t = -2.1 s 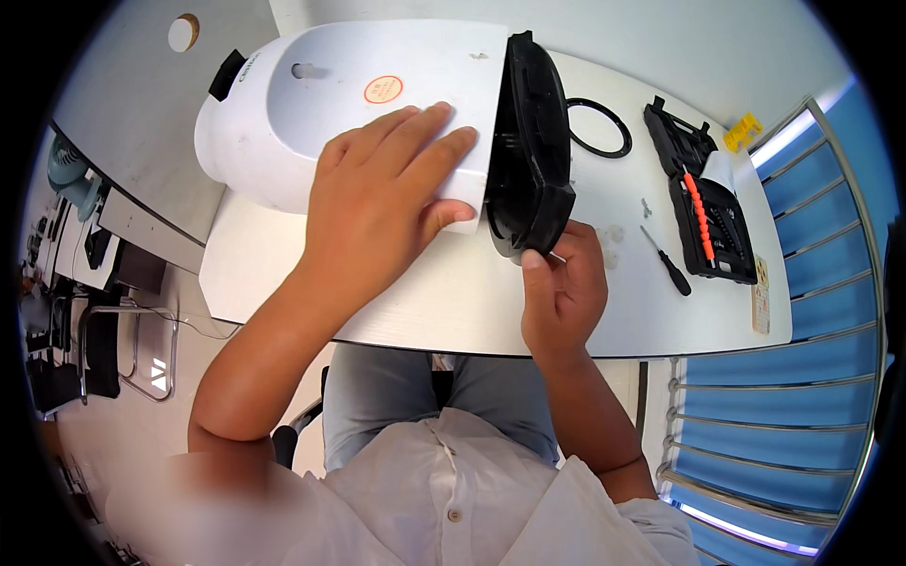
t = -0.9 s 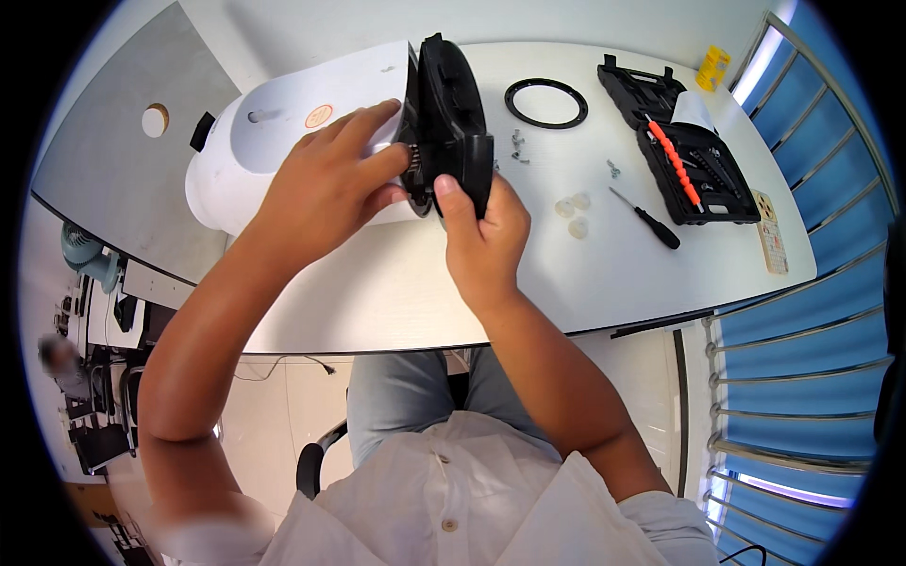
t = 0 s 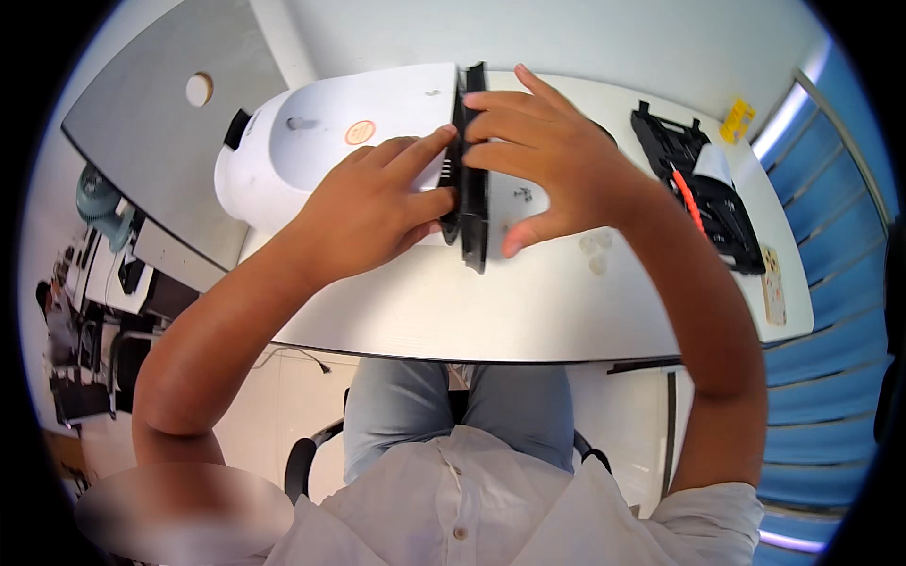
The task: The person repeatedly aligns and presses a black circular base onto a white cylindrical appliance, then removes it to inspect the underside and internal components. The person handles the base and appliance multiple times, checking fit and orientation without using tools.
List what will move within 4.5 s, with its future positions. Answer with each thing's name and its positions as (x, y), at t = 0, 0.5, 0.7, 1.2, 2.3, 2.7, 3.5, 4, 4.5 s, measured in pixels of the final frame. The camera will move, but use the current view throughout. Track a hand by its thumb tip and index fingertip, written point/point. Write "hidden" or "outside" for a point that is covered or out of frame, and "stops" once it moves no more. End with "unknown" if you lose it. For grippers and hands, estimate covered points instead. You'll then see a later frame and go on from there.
white cylindrical appliance body: (337, 147) (335, 164) (333, 161) (329, 176) (325, 210) (289, 168) hidden hidden (260, 115)
black circular base: (471, 167) (480, 179) (482, 182) (477, 198) (468, 223) (395, 222) (334, 208) (326, 180) (358, 184)
left hand: (424, 224)/(442, 202) (426, 256)/(424, 190) (418, 256)/(415, 194) (403, 279)/(402, 224) (397, 324)/(401, 288) (359, 288)/(343, 225) (262, 246)/(252, 209) (242, 213)/(243, 177) (274, 198)/(288, 159)
right hand: (503, 249)/(475, 161) (504, 175)/(497, 182) (509, 186)/(498, 185) (502, 210)/(491, 207) (480, 245)/(478, 246) (384, 183)/(363, 184) (290, 152)/(247, 148) (267, 125)/(232, 107) (332, 120)/(298, 91)

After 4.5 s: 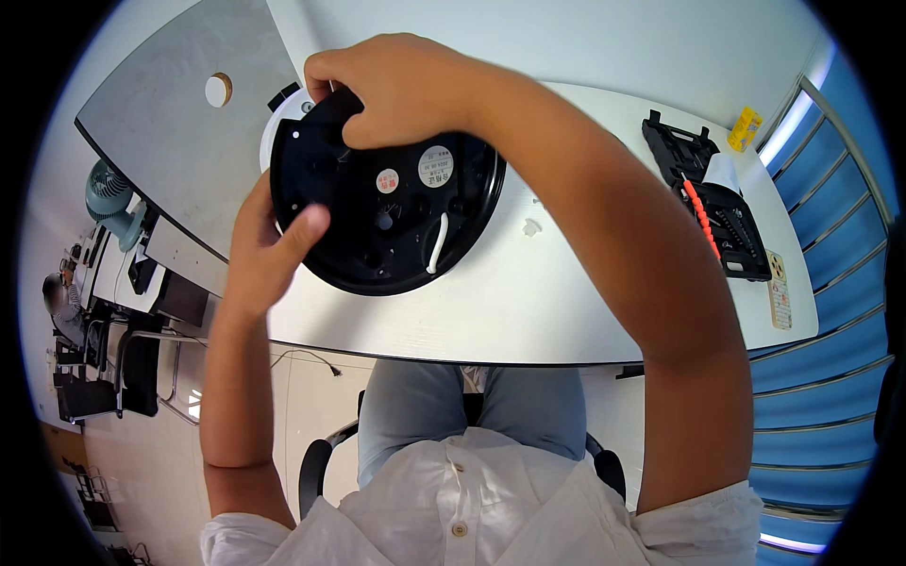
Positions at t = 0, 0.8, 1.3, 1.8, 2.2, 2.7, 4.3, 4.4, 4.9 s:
white cylindrical appliance body: (287, 120) hidden hidden hidden hidden hidden hidden hidden (307, 127)
black circular base: (385, 191) (331, 183) (330, 181) (338, 185) (332, 181) (329, 180) (336, 181) (347, 180) (368, 198)
left hand: (303, 203)/(313, 164) (241, 252)/(249, 218) (242, 248)/(250, 215) (249, 254)/(254, 221) (245, 247)/(254, 211) (242, 248)/(255, 214) (246, 246)/(262, 209) (250, 241)/(267, 203) (278, 237)/(298, 191)
right hand: (360, 128)/(325, 98) (356, 300)/(357, 223) (398, 260)/(360, 215) (409, 245)/(368, 218) (400, 224)/(351, 222) (382, 221)/(359, 215) (382, 230)/(369, 221) (388, 243)/(371, 223) (361, 175)/(363, 97)

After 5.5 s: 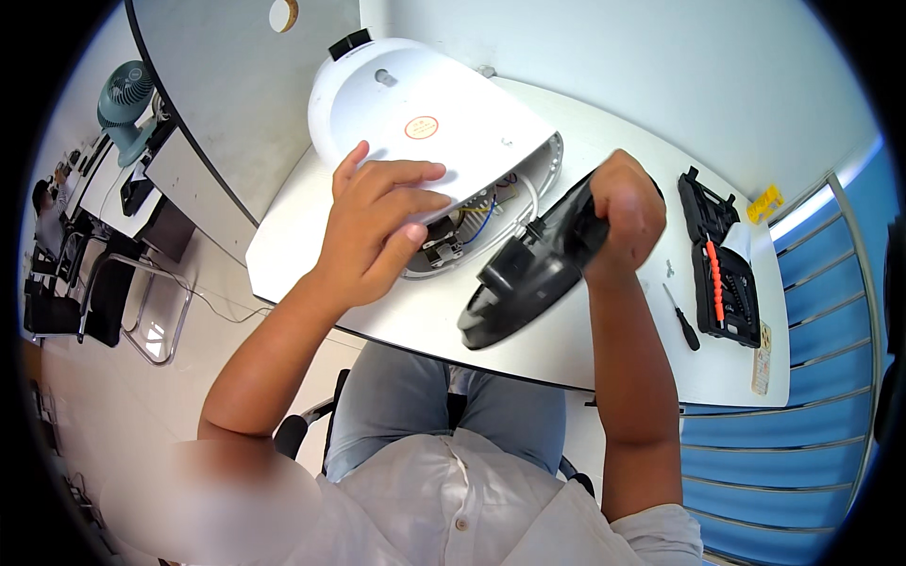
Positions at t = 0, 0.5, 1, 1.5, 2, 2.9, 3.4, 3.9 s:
white cylindrical appliance body: (425, 141) (415, 147) (409, 153) (403, 161) (400, 165) (416, 163) (399, 168) (385, 170)
black circular base: (545, 262) (546, 283) (546, 283) (542, 284) (549, 286) (570, 289) (546, 294) (523, 290)
left hand: (423, 240)/(436, 206) (386, 260)/(414, 217) (396, 289)/(395, 206) (422, 282)/(395, 218) (414, 290)/(400, 247) (426, 246)/(523, 182) (444, 242)/(517, 182) (404, 326)/(365, 229)
right hand: (604, 183)/(607, 209) (653, 294)/(618, 260) (649, 296)/(602, 241) (602, 308)/(607, 236) (632, 290)/(598, 280) (583, 318)/(579, 288) (525, 378)/(527, 308) (538, 348)/(563, 291)

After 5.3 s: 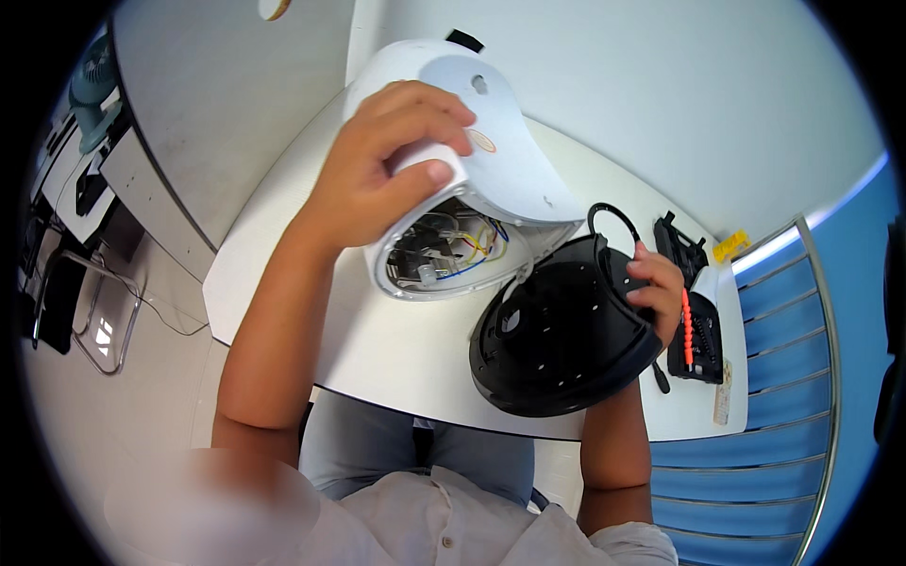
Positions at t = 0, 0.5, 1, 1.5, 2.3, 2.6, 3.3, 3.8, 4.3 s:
white cylindrical appliance body: (460, 167) (475, 191) (464, 176) (442, 159) (396, 153) (384, 149) (389, 153) (385, 149) (416, 115)
black circular base: (563, 325) (557, 324) (559, 318) (549, 323) (479, 301) (466, 282) (482, 283) (476, 251) (480, 222)
left hand: (451, 181)/(455, 153) (408, 184)/(434, 151) (394, 177)/(409, 140) (323, 124)/(370, 119) (357, 128)/(384, 125) (393, 144)/(402, 137) (426, 167)/(419, 154) (423, 156)/(417, 153) (451, 237)/(467, 162)
right hand: (606, 304)/(626, 293) (578, 294)/(622, 263) (580, 279)/(633, 252) (575, 308)/(623, 303) (455, 349)/(435, 346) (449, 310)/(424, 314) (476, 326)/(492, 302) (458, 263)/(432, 268) (469, 219)/(457, 205)

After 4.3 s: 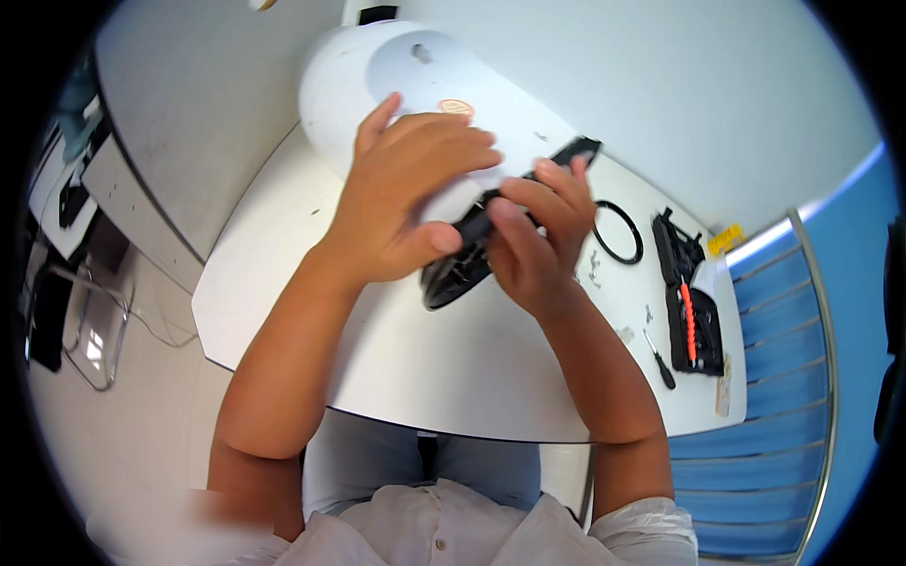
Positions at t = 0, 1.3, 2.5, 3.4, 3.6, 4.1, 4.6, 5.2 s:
white cylindrical appliance body: (428, 110) (473, 123) (422, 105) (394, 26) (431, 111) (511, 324) (437, 277) (449, 440)
black circular base: (495, 226) (455, 194) (462, 206) (593, 156) (669, 143) (536, 54) (504, 50) (566, 68)
left hand: (474, 247)/(480, 162) (398, 204)/(425, 143) (408, 306)/(428, 157) (330, 250)/(390, 78) unknown
right hand: (481, 223)/(472, 209) (448, 240)/(461, 239) (519, 171)/(529, 177) (621, 66)/(651, 99) outside/(668, 23) outside outside (855, 355)/(685, 184)

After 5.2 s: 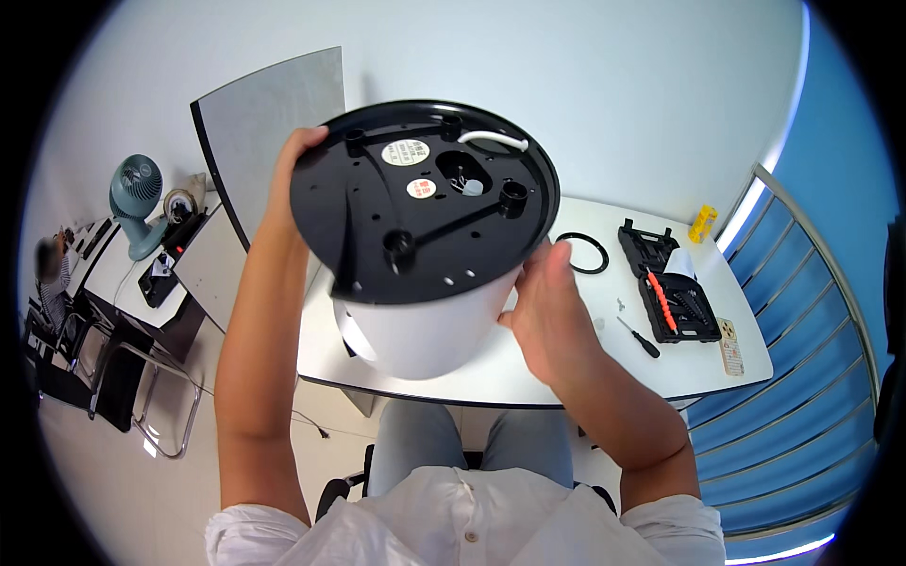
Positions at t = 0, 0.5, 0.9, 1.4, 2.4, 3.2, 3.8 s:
black circular base: (425, 198) (451, 243) (433, 269) (431, 270) (419, 292) (410, 273) (392, 267)
left hand: (318, 129)/(348, 140) (358, 278)/(333, 209) (340, 331)/(342, 284) (351, 323)/(367, 299) (444, 358)/(476, 332) (467, 346)/(459, 314) (459, 339)/(454, 308)
right hand: (573, 225)/(515, 206) (582, 221)/(510, 190) (525, 225)/(498, 196) (510, 220)/(490, 198) (500, 254)/(486, 222) (489, 252)/(460, 232) (450, 231)/(393, 203)

